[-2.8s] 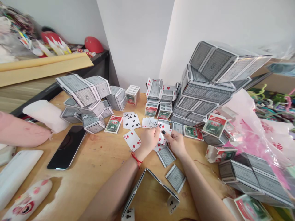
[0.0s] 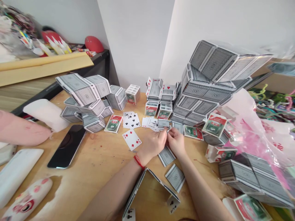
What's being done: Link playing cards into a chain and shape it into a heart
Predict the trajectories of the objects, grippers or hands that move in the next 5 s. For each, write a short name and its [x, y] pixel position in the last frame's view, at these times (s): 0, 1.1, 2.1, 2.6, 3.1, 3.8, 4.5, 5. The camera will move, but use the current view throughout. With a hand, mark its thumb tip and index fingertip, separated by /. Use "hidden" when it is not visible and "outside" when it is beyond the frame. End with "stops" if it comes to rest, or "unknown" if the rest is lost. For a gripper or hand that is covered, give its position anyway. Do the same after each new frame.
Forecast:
red diamonds playing card with grey back: [166, 133] [169, 132] [163, 129] [163, 129] [163, 129] [163, 127] stops
left hand: [165, 136]/[167, 130] [167, 138]/[169, 129] [159, 129]/[160, 130] [160, 130]/[161, 130] [159, 127]/[160, 133] [159, 127]/[158, 133] [159, 126]/[160, 132] [158, 127]/[159, 130]
right hand: [166, 133]/[165, 130] [170, 131]/[171, 137] [167, 131]/[168, 143] [167, 131]/[166, 140] [169, 129]/[162, 137] [165, 131]/[162, 138] [162, 132]/[162, 137] [163, 132]/[161, 133]

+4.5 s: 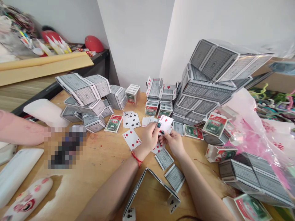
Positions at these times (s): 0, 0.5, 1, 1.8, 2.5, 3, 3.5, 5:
red diamonds playing card with grey back: [164, 125] [163, 125] [162, 125] [162, 125] [161, 125] [162, 126] [168, 132] [164, 125]
left hand: [159, 126]/[161, 132] [158, 127]/[159, 130] [158, 127]/[159, 128] [156, 127]/[158, 126] [156, 127]/[157, 131] [157, 127]/[158, 130] [165, 136]/[171, 130] [162, 125]/[159, 133]

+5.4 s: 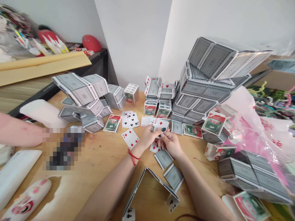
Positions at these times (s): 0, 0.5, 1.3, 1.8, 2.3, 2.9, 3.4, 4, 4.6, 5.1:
red diamonds playing card with grey back: [161, 125] [159, 126] [159, 127] [158, 128] [157, 127] [156, 128] [156, 128] [158, 127] [160, 127] [160, 129]
left hand: [164, 130]/[161, 134] [166, 133]/[163, 134] [164, 131]/[161, 133] [165, 131]/[163, 137] [165, 130]/[167, 130] [164, 130]/[163, 133] [162, 131]/[163, 129] [154, 125]/[154, 118] [157, 126]/[157, 116] [156, 127]/[157, 120]
right hand: [159, 134]/[161, 143] [159, 136]/[159, 147] [158, 135]/[159, 147] [158, 136]/[159, 148] [157, 134]/[159, 146] [157, 135]/[158, 147] [157, 135]/[158, 145] [159, 131]/[158, 137] [164, 129]/[167, 119] [165, 128]/[166, 121]

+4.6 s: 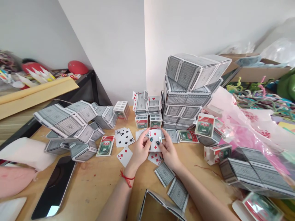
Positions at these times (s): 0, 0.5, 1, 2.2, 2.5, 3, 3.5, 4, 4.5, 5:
red diamonds playing card with grey back: [155, 141] [156, 142] [156, 144] [158, 143] [161, 142] stops
left hand: [152, 140]/[150, 130] [151, 141]/[151, 133] [152, 140]/[151, 133] [153, 140]/[153, 132] [158, 148]/[155, 131] [159, 152]/[155, 132] [160, 153]/[155, 134] [159, 152]/[155, 134] [157, 151]/[155, 133] [156, 143]/[156, 138]
right hand: [158, 142]/[161, 131] [160, 141]/[160, 132] [160, 140]/[159, 141] [161, 139]/[161, 138] [164, 138]/[163, 136] [165, 139]/[164, 132] [164, 140]/[164, 135] [165, 139]/[164, 133] [164, 138]/[163, 138] [163, 139]/[162, 140]

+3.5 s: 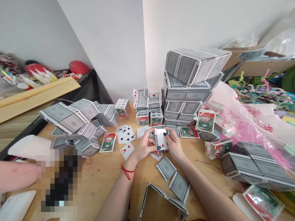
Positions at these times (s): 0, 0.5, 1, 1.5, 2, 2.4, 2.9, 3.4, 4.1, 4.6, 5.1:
red diamonds playing card with grey back: [162, 139] [162, 139] [162, 139] [161, 140] [160, 141] [159, 142] [158, 142] [158, 146] [156, 145] [158, 147] [158, 150]
left hand: [161, 148]/[156, 130] [160, 147]/[156, 130] [158, 146]/[156, 129] [157, 138]/[157, 134] [156, 138]/[156, 135] [154, 137]/[155, 134] [153, 138]/[154, 135] [151, 140]/[153, 139] [150, 139]/[153, 138] [152, 141]/[156, 140] [155, 143]/[157, 142]
right hand: [165, 135]/[164, 130] [165, 134]/[165, 129] [165, 133]/[164, 134] [164, 135]/[163, 135] [164, 136]/[163, 134] [163, 137]/[162, 135] [162, 138]/[160, 135] [162, 141]/[159, 138] [161, 138]/[159, 136] [161, 140]/[153, 141] [160, 140]/[152, 142]

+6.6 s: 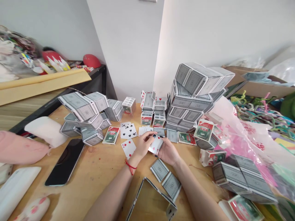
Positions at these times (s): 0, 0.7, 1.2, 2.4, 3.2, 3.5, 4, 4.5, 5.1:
red diamonds playing card with grey back: [155, 144] [155, 143] [154, 144] [154, 144] [156, 144] [158, 139] [157, 138] [157, 138] [152, 140]
left hand: [153, 138]/[157, 135] [153, 136]/[156, 137] [156, 137]/[156, 137] [155, 137]/[157, 138] [156, 138]/[157, 143] [155, 137]/[153, 134] [153, 136]/[151, 137] [154, 136]/[152, 136] [152, 134]/[151, 132]
right hand: [160, 139]/[154, 138] [158, 140]/[154, 139] [157, 140]/[153, 140] [156, 142]/[153, 146] [159, 139]/[157, 147] [164, 136]/[160, 142] [162, 136]/[160, 142] [162, 137]/[162, 130] [156, 141]/[158, 146]

